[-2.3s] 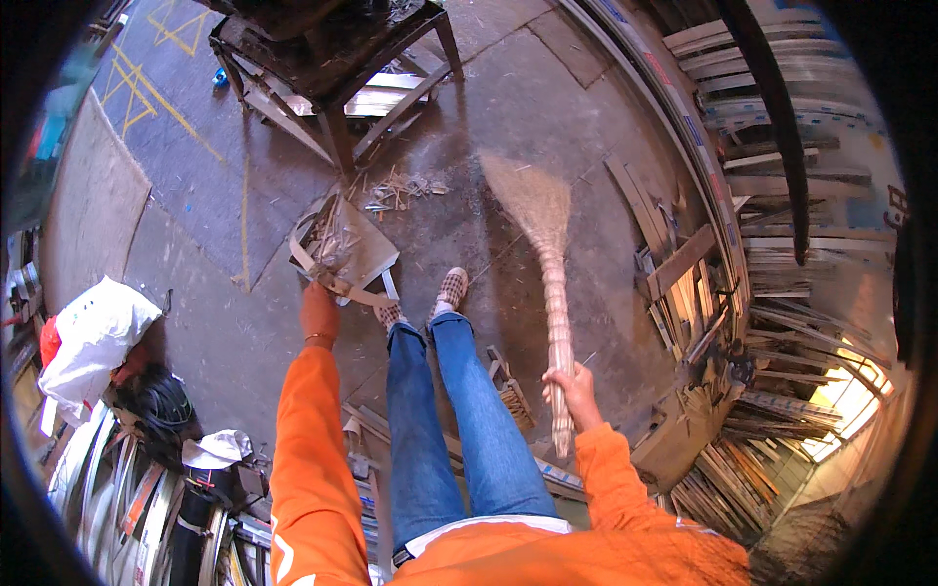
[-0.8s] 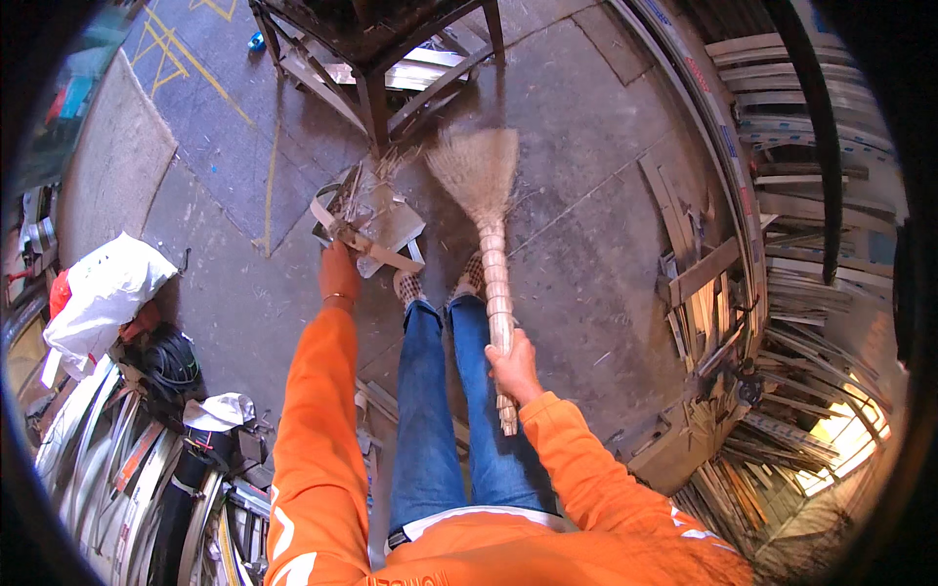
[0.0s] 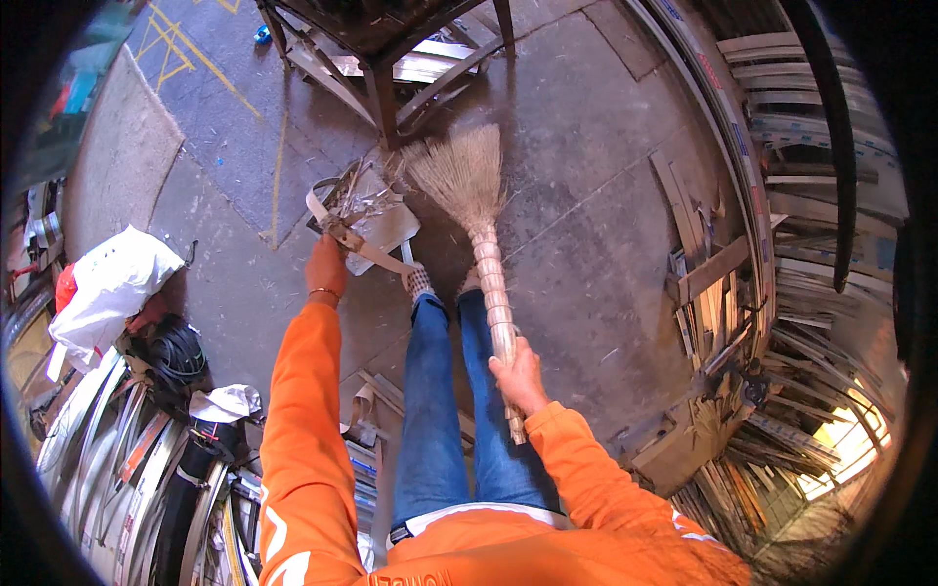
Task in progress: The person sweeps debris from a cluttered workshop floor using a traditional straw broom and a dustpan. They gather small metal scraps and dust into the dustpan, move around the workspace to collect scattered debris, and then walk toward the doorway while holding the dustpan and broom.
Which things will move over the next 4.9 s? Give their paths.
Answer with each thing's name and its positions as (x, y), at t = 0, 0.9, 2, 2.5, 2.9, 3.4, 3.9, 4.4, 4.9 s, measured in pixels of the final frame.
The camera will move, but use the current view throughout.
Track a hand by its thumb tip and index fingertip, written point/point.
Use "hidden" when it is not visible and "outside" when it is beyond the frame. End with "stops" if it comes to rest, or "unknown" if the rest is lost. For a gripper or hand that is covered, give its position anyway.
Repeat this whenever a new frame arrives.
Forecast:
straw broom: (482, 237) (479, 271) (495, 269) (477, 285) (488, 281) (434, 285) (293, 288) (275, 310) (210, 271)
metal dustpan with strap handle: (366, 220) (357, 226) (362, 225) (344, 232) (335, 258) (310, 313) (288, 363) (286, 370) (258, 373)
left hand: (344, 252)/(334, 242) (343, 266)/(336, 255) (353, 267)/(347, 261) (359, 270)/(355, 262) (344, 304)/(340, 297) (333, 364)/(321, 366) (319, 388)/(313, 394) (308, 367)/(305, 369) (286, 407)/(284, 413)
right hand: (495, 360)/(508, 349) (514, 400)/(523, 385) (510, 394)/(521, 385) (512, 409)/(520, 402) (547, 408)/(554, 407) (535, 389)/(543, 387) (390, 365)/(401, 354) (341, 337)/(343, 311) (289, 330)/(294, 305)

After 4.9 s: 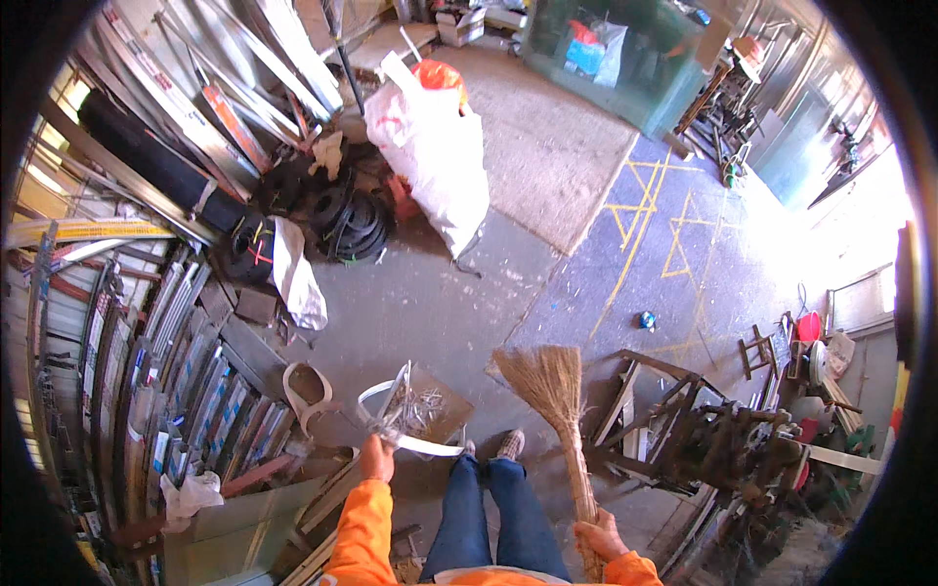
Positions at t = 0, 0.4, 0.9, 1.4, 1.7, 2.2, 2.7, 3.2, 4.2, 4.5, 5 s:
straw broom: (569, 434) (621, 409) (638, 354) (656, 287) (652, 223) (631, 184) (611, 172) (617, 164) (614, 164) (616, 175) (656, 214)
metal dustpan with strap handle: (421, 410) (395, 402) (364, 332) (358, 152) (372, 79) (389, 58) (400, 57) (410, 58) (404, 77) (395, 89) (389, 150)
left hand: (394, 441)/(383, 436) (358, 438)/(343, 435) (325, 338)/(317, 343) (270, 130)/(268, 143) (297, 31)/(295, 42) (359, 12)/(351, 21) (399, 11)/(390, 18) (418, 15)/(408, 22) (366, 20)/(358, 27) (316, 40)/(312, 49) (282, 101)/(278, 112)
right hand: (573, 522)/(581, 517) (623, 496)/(623, 500) (642, 430)/(639, 438) (660, 344)/(658, 354) (664, 281)/(664, 291) (645, 234)/(646, 243) (629, 216)/(630, 224) (630, 204)/(631, 212) (615, 197)/(615, 206) (627, 201)/(618, 208) (670, 238)/(663, 247)

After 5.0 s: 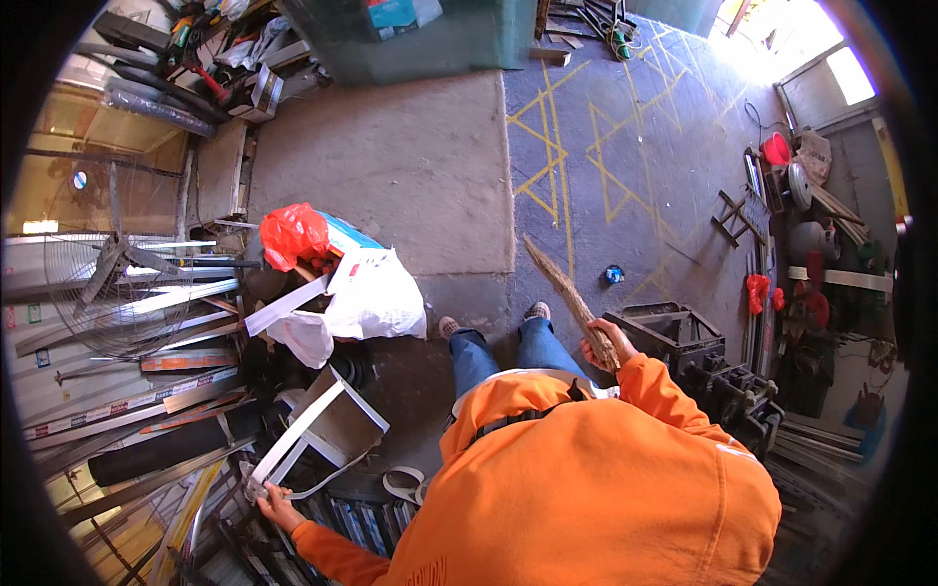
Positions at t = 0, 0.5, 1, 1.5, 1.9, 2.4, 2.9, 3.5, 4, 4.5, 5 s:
straw broom: (569, 296) (600, 267) (543, 165) (488, 110) (471, 100) (463, 126) (433, 103) (423, 127) (437, 161) (368, 144) (436, 159)
metal dustpan with strap handle: (334, 419) (420, 425) (456, 371) (445, 291) (447, 225) (428, 190) (422, 195) (418, 210) (421, 219) (426, 225) (435, 236)
left hand: (265, 483)/(268, 483) (366, 476)/(370, 480) (437, 413)/(432, 421) (444, 335)/(433, 340) (448, 258)/(438, 267) (435, 208)/(428, 212) (432, 216)/(424, 219) (428, 231)/(421, 237) (429, 237)/(425, 244) (438, 247)/(430, 255) (448, 261)/(439, 268)
right hand: (591, 322)/(586, 338) (626, 292)/(621, 309) (607, 193)/(603, 211) (547, 131)/(551, 138) (518, 118)/(522, 118) (520, 135)/(523, 130) (483, 118)/(487, 115) (482, 120)/(481, 117) (491, 136)/(491, 137) (408, 147)/(408, 144) (488, 136)/(481, 136)

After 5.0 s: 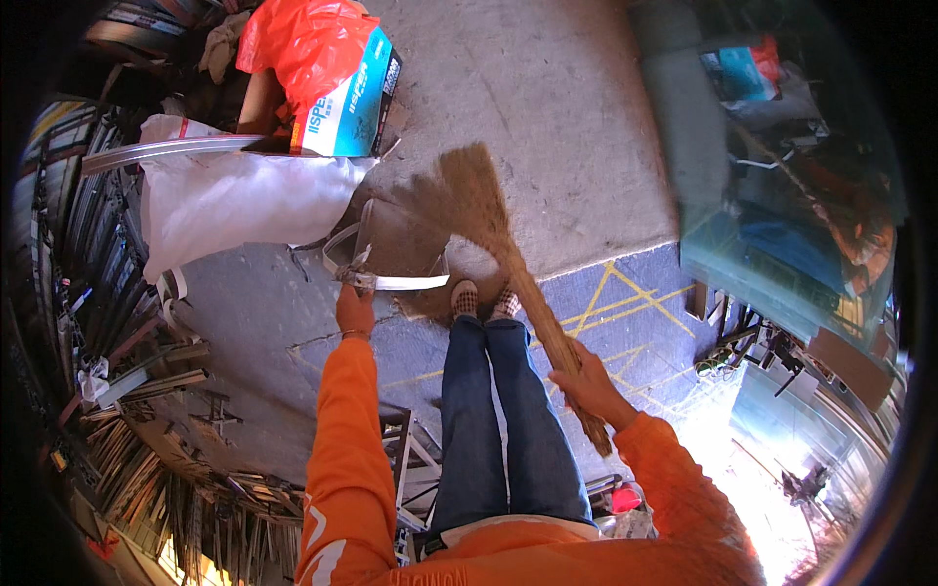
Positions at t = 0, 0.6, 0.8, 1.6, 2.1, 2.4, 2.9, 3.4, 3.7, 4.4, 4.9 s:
straw broom: (510, 261) (488, 285) (561, 240) (515, 294) (574, 328) (578, 323) (602, 314) (562, 372) (584, 387) (562, 372) (544, 437)
metal dustpan with strap handle: (402, 249) (400, 263) (398, 274) (399, 282) (412, 284) (442, 275) (441, 275) (438, 274) (453, 290) (455, 293) (462, 305)
left hand: (370, 290)/(357, 278) (367, 300)/(355, 287) (364, 318)/(352, 302) (368, 315)/(357, 309) (375, 315)/(365, 305) (397, 304)/(391, 292) (394, 295)/(389, 283) (383, 299)/(379, 290) (403, 317)/(398, 307) (410, 307)/(404, 294) (421, 305)/(421, 291)
right hand: (552, 373)/(557, 340) (542, 391)/(548, 355) (571, 362)/(582, 331) (500, 396)/(519, 370) (537, 425)/(544, 414) (533, 407)/(545, 396) (546, 392)/(551, 382) (525, 467)/(534, 450) (527, 464)/(546, 453) (508, 439)/(520, 431) (487, 497)/(492, 478)

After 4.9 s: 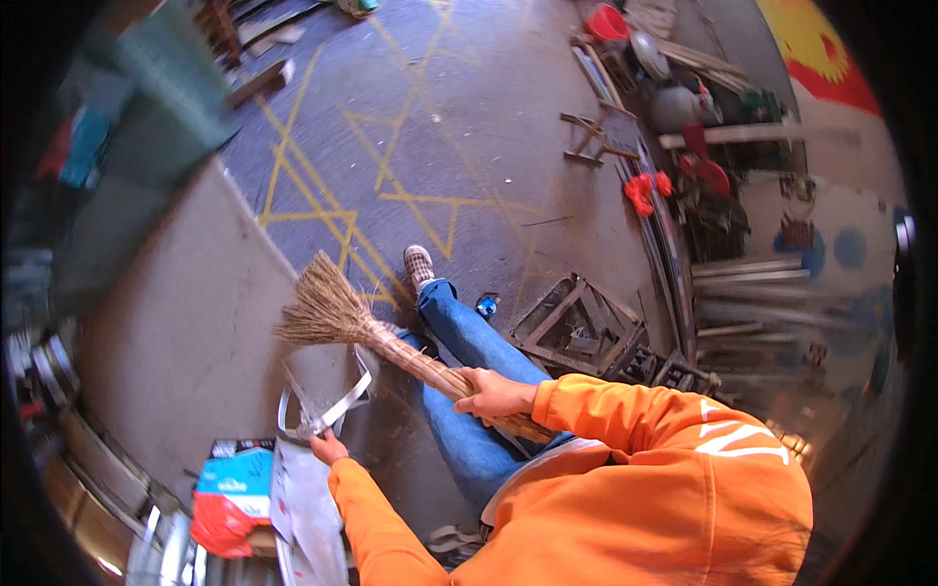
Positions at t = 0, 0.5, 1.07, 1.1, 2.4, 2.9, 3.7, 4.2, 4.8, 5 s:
straw broom: (378, 337) (443, 245) (568, 156) (566, 153) (520, 117) (513, 101) (513, 76) (481, 36) outside (486, 5)
metal dustpan with strap handle: (325, 384) (321, 302) (386, 145) (389, 139) (415, 93) (417, 80) (406, 70) (396, 71) stops
left hand: (327, 427)/(318, 428) (305, 355)/(296, 352) (350, 180)/(340, 177) (355, 170)/(346, 166) (402, 118)/(396, 111) (407, 99)/(398, 93) (399, 91)/(388, 85) (378, 86)/(365, 82) (383, 83)/(372, 81) (384, 83)/(372, 81)
right hand: (459, 407)/(452, 381) (498, 336)/(498, 332) (561, 225)/(562, 222) (558, 219)/(560, 217) (579, 181)/(571, 177) (572, 161)/(567, 155) (584, 126)/(571, 125) (519, 87)/(517, 83) (510, 22)/(510, 22) (524, 43)/(519, 42)

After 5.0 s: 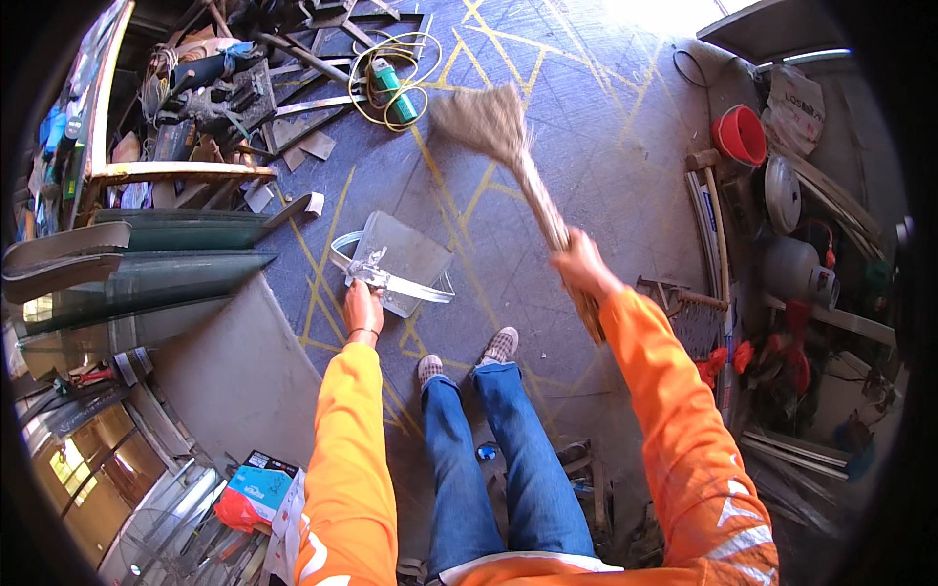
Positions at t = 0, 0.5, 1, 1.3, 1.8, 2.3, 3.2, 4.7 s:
straw broom: (523, 170) (499, 205) (517, 272) (511, 217) (445, 284) (400, 333) (409, 424) (583, 437)
metal dustpan with strap handle: (397, 262) (394, 264) (391, 268) (382, 286) (356, 302) (332, 316) (341, 366) (475, 330)
left hand: (380, 290)/(367, 286) (382, 291)/(370, 286) (369, 296)/(356, 292) (351, 318)/(339, 313) (336, 341)/(324, 334) (316, 340)/(305, 338) (336, 412)/(329, 408) (428, 351)/(429, 344)
right hand: (560, 258)/(560, 244) (545, 313)/(548, 287) (574, 382)/(575, 350) (535, 332)/(544, 305) (494, 400)/(498, 368) (457, 423)/(461, 397) (439, 514)/(450, 491) (531, 493)/(533, 490)

